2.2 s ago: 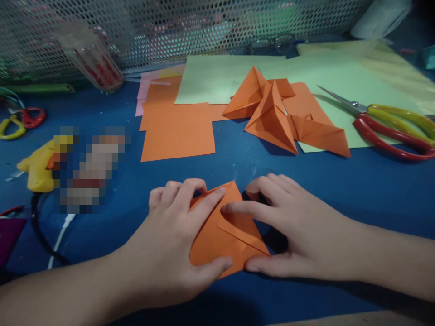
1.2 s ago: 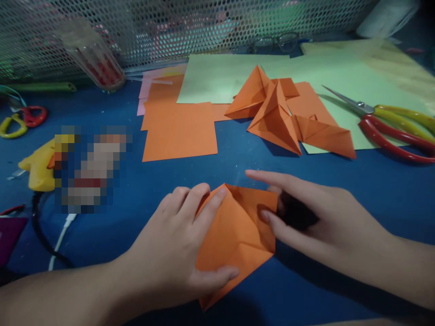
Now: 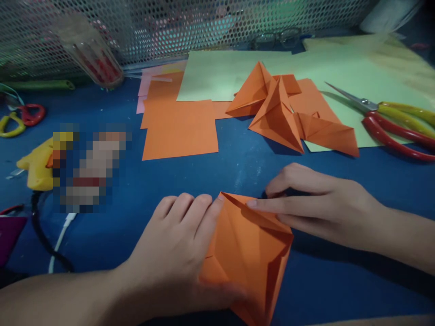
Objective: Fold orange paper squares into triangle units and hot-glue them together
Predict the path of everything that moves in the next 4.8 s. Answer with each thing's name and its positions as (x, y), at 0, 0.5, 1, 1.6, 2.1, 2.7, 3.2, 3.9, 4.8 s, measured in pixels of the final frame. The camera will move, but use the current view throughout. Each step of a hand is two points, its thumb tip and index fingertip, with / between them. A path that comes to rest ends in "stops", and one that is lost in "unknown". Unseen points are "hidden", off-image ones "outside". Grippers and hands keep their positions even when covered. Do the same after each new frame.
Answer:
left hand: (250, 282)/(221, 201) (244, 272)/(231, 207) (241, 269)/(229, 206) (242, 273)/(230, 205) (243, 272)/(231, 203) (240, 265)/(230, 202) (245, 273)/(234, 201) (241, 274)/(231, 202) (243, 272)/(232, 209)
right hand: (273, 205)/(248, 209) (285, 211)/(245, 207) (284, 211)/(246, 208) (282, 213)/(242, 215) (286, 215)/(248, 215) (282, 216)/(248, 214) (278, 224)/(259, 220) (260, 205)/(259, 197) (265, 249)/(257, 223)

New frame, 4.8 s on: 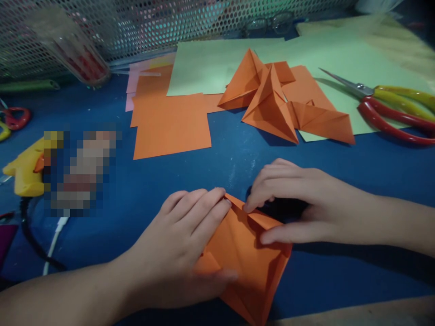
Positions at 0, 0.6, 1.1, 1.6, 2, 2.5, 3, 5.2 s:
orange paper folded into a triangle unit: (242, 251) (236, 250) (234, 248) (233, 244) (234, 227) (229, 207) (226, 206) (240, 205)
left hand: (238, 268)/(226, 205) (235, 263)/(235, 213) (225, 272)/(242, 229) (220, 273)/(238, 263) (190, 247)/(207, 238) (183, 219)/(198, 206) (183, 223)/(206, 210) (220, 223)/(233, 196)
right hand: (259, 244)/(251, 218) (273, 249)/(256, 246) unknown

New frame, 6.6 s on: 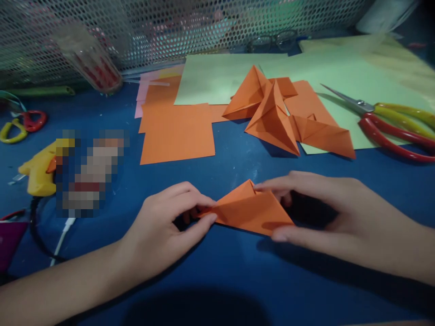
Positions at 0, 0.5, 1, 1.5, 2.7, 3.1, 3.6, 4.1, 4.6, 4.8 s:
orange paper folded into a triangle unit: (249, 211) (249, 217) (244, 224) (244, 224) (237, 212) stops
left hand: (206, 210)/(218, 210) (216, 214)/(223, 208) (222, 221)/(226, 208) (221, 221)/(232, 201) (215, 210)/(222, 215) (217, 218)/(221, 221) (212, 223)/(222, 222) (217, 218)/(220, 216) (228, 216)/(221, 197) (221, 203)/(221, 198)
right hand: (266, 231)/(252, 195) (268, 206)/(253, 198) (259, 215)/(243, 193) (253, 216)/(244, 195) (261, 210)/(255, 217) (266, 210)/(253, 216) (280, 208)/(255, 218) (282, 216)/(257, 223) (253, 213)/(249, 200) (245, 217)/(253, 205)

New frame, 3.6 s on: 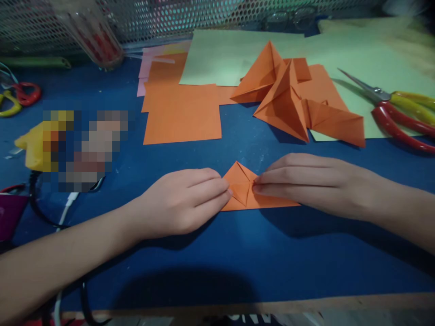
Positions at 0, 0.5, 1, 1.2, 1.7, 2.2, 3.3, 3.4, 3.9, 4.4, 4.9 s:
left hand: (221, 198)/(227, 202) (225, 194)/(225, 196) (235, 194)/(226, 177) (227, 183)/(227, 179) (233, 186)/(226, 183) (223, 189)/(227, 193) (221, 195)/(226, 196) (222, 197)/(225, 197) (221, 197)/(228, 196) (220, 194)/(227, 190) (222, 195)/(227, 194)
right hand: (288, 188)/(261, 198) (290, 194)/(262, 202) (260, 193)/(255, 182) (253, 196)/(259, 187) (257, 180)/(262, 187) (274, 187)/(257, 193) (284, 193)/(264, 201) (283, 195)/(265, 203) (287, 196)/(268, 206) (289, 197)/(265, 205) (285, 194)/(259, 197)

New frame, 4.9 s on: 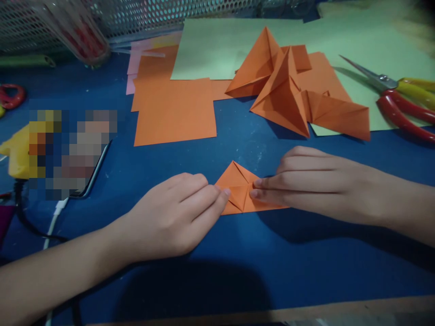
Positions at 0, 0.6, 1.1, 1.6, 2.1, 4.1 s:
left hand: (216, 200)/(223, 198) (223, 214)/(229, 207) (229, 218)/(236, 213) (226, 212)/(242, 202) (222, 205)/(234, 202) unknown
right hand: (285, 197)/(257, 200) (290, 193)/(257, 196) (282, 201)/(246, 192) (292, 204)/(253, 191) (284, 202)/(243, 188) (281, 199)/(239, 188)

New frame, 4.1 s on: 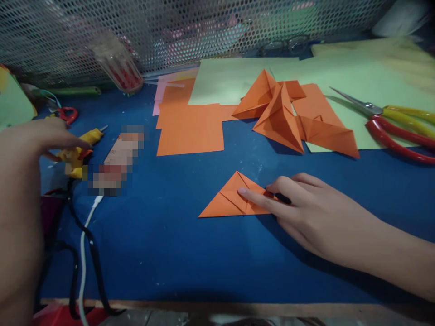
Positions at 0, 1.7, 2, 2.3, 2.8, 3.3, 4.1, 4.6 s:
orange paper folded into a triangle unit: (239, 199) (366, 218) (261, 211) (255, 202) (235, 193) (240, 193) (238, 192) (237, 191)
yellow hot glue gun: hidden hidden hidden hidden (406, 135) (336, 170) (297, 175) (308, 179)
right hand: (277, 203)/(242, 192) (348, 249)/(267, 236) unknown

